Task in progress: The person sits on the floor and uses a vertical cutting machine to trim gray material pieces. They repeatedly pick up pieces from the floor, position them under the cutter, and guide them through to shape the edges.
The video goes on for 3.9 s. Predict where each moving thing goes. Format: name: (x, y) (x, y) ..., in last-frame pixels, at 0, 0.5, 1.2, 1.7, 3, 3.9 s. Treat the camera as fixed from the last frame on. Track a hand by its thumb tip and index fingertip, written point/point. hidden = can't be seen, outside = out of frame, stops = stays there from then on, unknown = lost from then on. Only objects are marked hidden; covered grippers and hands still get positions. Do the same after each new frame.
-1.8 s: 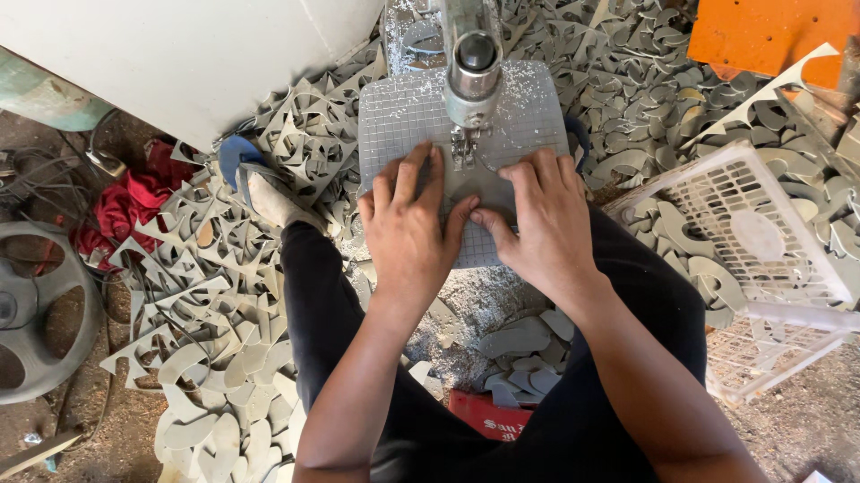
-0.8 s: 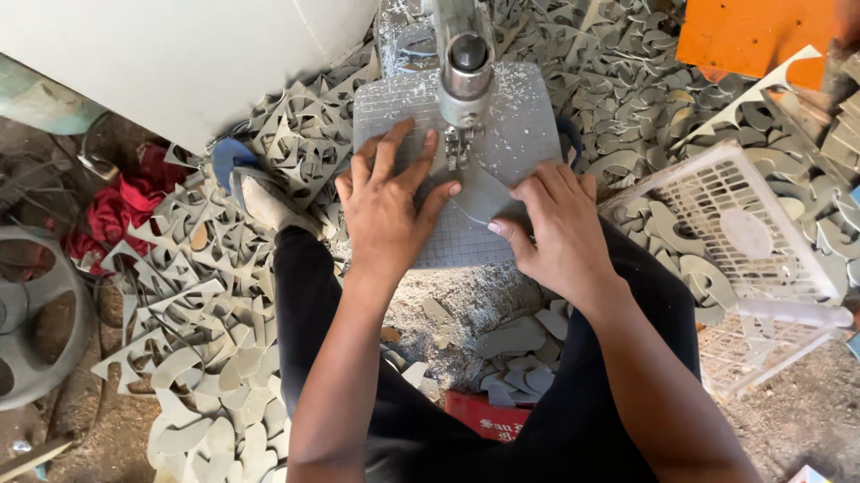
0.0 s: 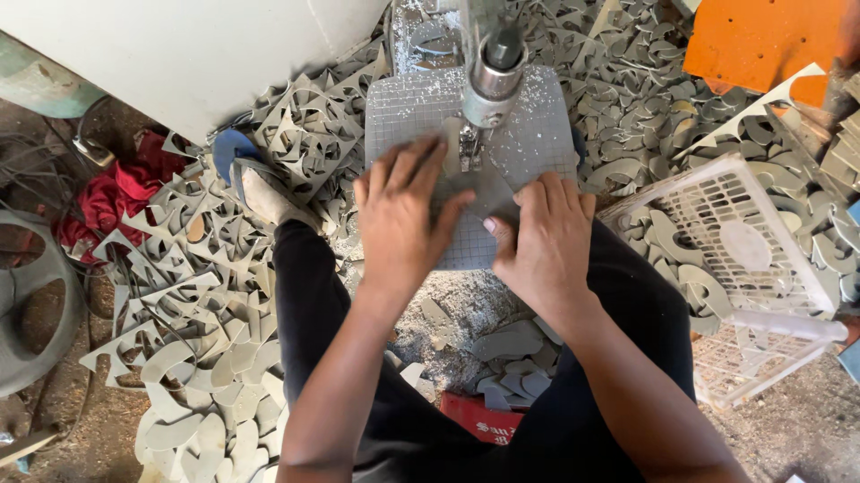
gray curved material piece: (481, 188) (481, 189) (480, 182) (477, 184) (466, 176) (458, 154)
left hand: (472, 197)/(437, 142) (476, 205)/(443, 152) (466, 196)/(449, 137) (457, 182)/(459, 129) (473, 223)/(442, 152) (439, 196)/(428, 145)
right hand: (490, 221)/(520, 203) (487, 218)/(514, 203) (471, 209)/(504, 204) (458, 206)/(492, 200) (514, 188)/(507, 146) (516, 200)/(508, 160)

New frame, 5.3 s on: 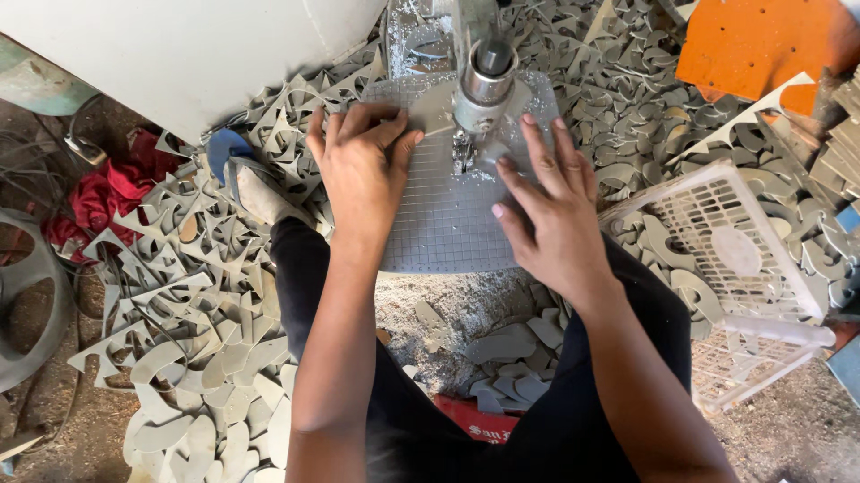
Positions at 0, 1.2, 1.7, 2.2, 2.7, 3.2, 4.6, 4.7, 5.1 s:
gray curved material piece: (438, 103) (428, 249) (739, 286) hidden hidden hidden hidden hidden hidden
gray curved material piece: hidden hidden hidden hidden (454, 328) (503, 271) (474, 189) stops
left hand: (420, 135)/(404, 118) (417, 290)/(444, 286) (436, 327)/(468, 324) (453, 315)/(454, 305) (438, 330)/(442, 317) (490, 247)/(484, 221) (451, 217)/(429, 182) stops
right hand: (502, 207)/(506, 168) (472, 278)/(475, 271) (830, 351)/(851, 337) (568, 200)/(568, 179) (559, 205)/(570, 176) (535, 256)/(529, 240) (496, 205)/(505, 162) stops

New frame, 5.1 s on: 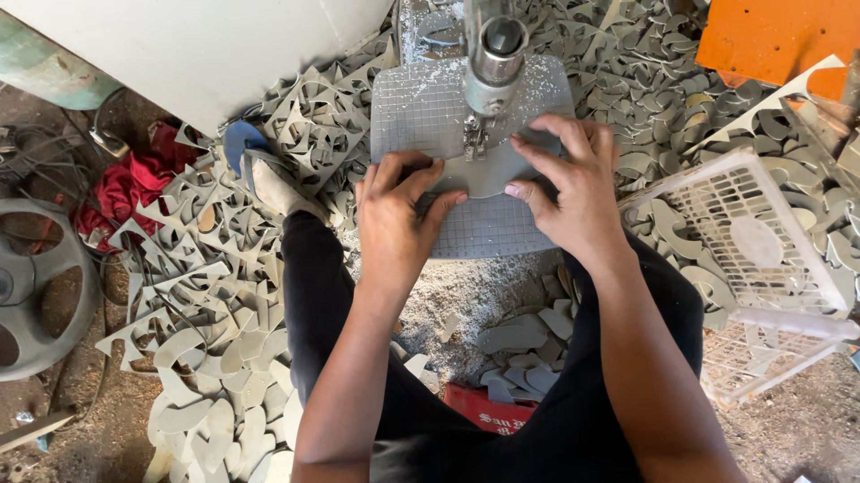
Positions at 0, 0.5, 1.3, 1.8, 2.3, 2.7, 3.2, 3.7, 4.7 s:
left hand: (464, 200)/(441, 166) (460, 194)/(441, 158) (485, 192)/(436, 130) (473, 190)/(447, 119) (467, 184)/(445, 102) (493, 186)/(451, 125) (485, 191)/(459, 123) (476, 177)/(461, 110) (477, 208)/(450, 151)
right hand: (507, 190)/(515, 144) (502, 189)/(513, 145) (497, 190)/(522, 156) (517, 198)/(527, 173) (500, 208)/(517, 185) (495, 205)/(511, 180) (496, 222)/(520, 175) (483, 222)/(522, 182) (473, 230)/(506, 132)

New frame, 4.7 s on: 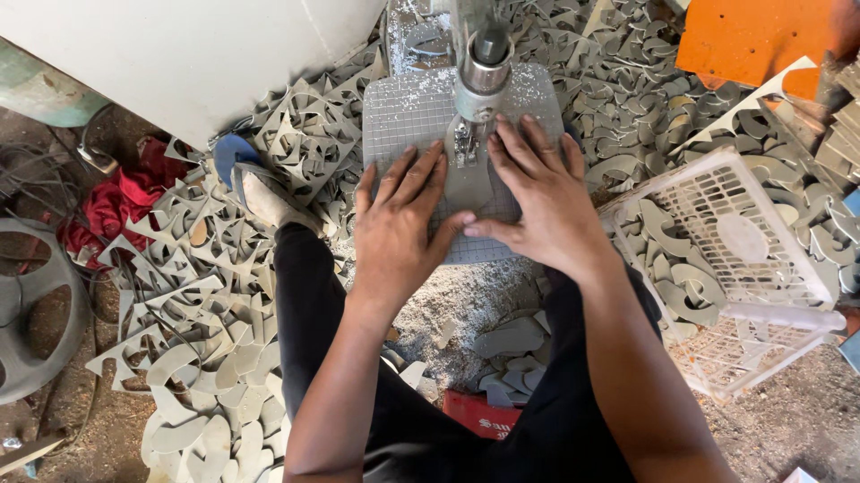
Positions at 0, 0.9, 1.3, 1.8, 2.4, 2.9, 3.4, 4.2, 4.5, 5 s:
gray curved material piece: (469, 177) (466, 175) (464, 169) (460, 158) (455, 141) (456, 129) (456, 113) (439, 89) (419, 132) (482, 260)
left hand: (469, 215)/(440, 160) (460, 202)/(439, 152) (459, 198)/(438, 150) (455, 191)/(436, 145) (453, 180)/(436, 137) (449, 172)/(445, 139) (448, 164)/(448, 129) (430, 139)/(420, 109) (426, 211)/(411, 191) (448, 280)/(451, 274)
right hand: (465, 236)/(494, 140) (471, 226)/(502, 140) (468, 225)/(502, 138) (467, 220)/(502, 136) (465, 215)/(503, 133) (466, 212)/(506, 133) (467, 212)/(497, 140) (483, 199)/(508, 138) (598, 131)/(653, 76) (542, 314)/(521, 294)

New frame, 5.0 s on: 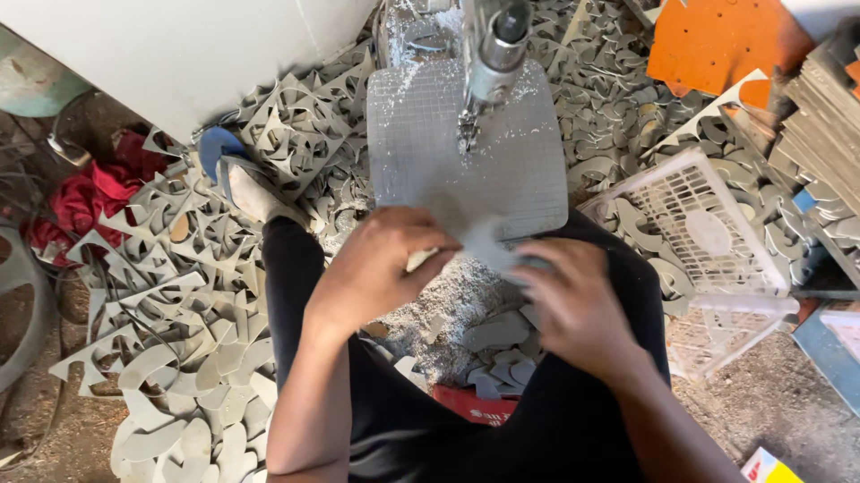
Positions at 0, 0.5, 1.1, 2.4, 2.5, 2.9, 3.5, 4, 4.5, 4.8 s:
gray curved material piece: hidden hidden hidden hidden hidden hidden (470, 332) (487, 188) (484, 182) (484, 172)
left hand: (452, 258)/(455, 252) (466, 332)/(461, 319) (490, 280)/(490, 279) (470, 306)/(466, 299) (467, 311)/(464, 303) (477, 320)/(472, 304) (447, 295)/(434, 270) (451, 215)/(436, 178) (462, 210)/(450, 182) (461, 201)/(448, 172)
right hand: (536, 296)/(517, 275) (615, 280)/(631, 263) (464, 285)/(463, 269) (462, 327)/(456, 310) (462, 328)/(463, 322) (424, 322)/(416, 294) (478, 301)/(462, 279) (530, 164)/(536, 140) (507, 199)/(511, 171) (506, 188)/(511, 164)

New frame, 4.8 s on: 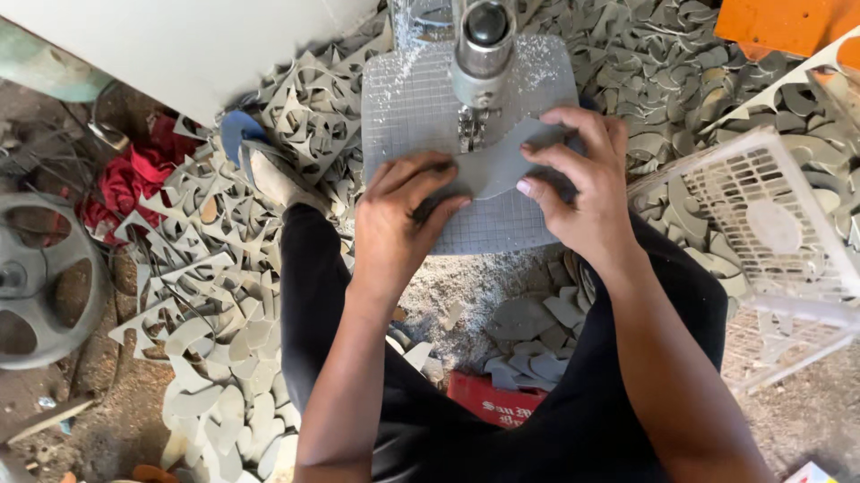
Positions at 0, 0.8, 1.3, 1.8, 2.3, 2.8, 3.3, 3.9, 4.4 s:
gray curved material piece: (493, 169) (491, 159) stops
left hand: (464, 203)/(450, 172) (463, 192)/(452, 166) (456, 185)/(446, 156) (450, 178)/(436, 142) (468, 191)/(420, 139) (492, 185)/(420, 125) (488, 180)/(422, 114) (506, 182)/(427, 95) (510, 192)/(433, 84)
right hand: (521, 184)/(527, 159) (518, 173)/(525, 151) (515, 175)/(526, 154) (508, 178)/(528, 159) (502, 180)/(534, 155) (512, 197)/(526, 137) (516, 194)/(531, 140) (501, 201)/(533, 158) (508, 206)/(533, 163)

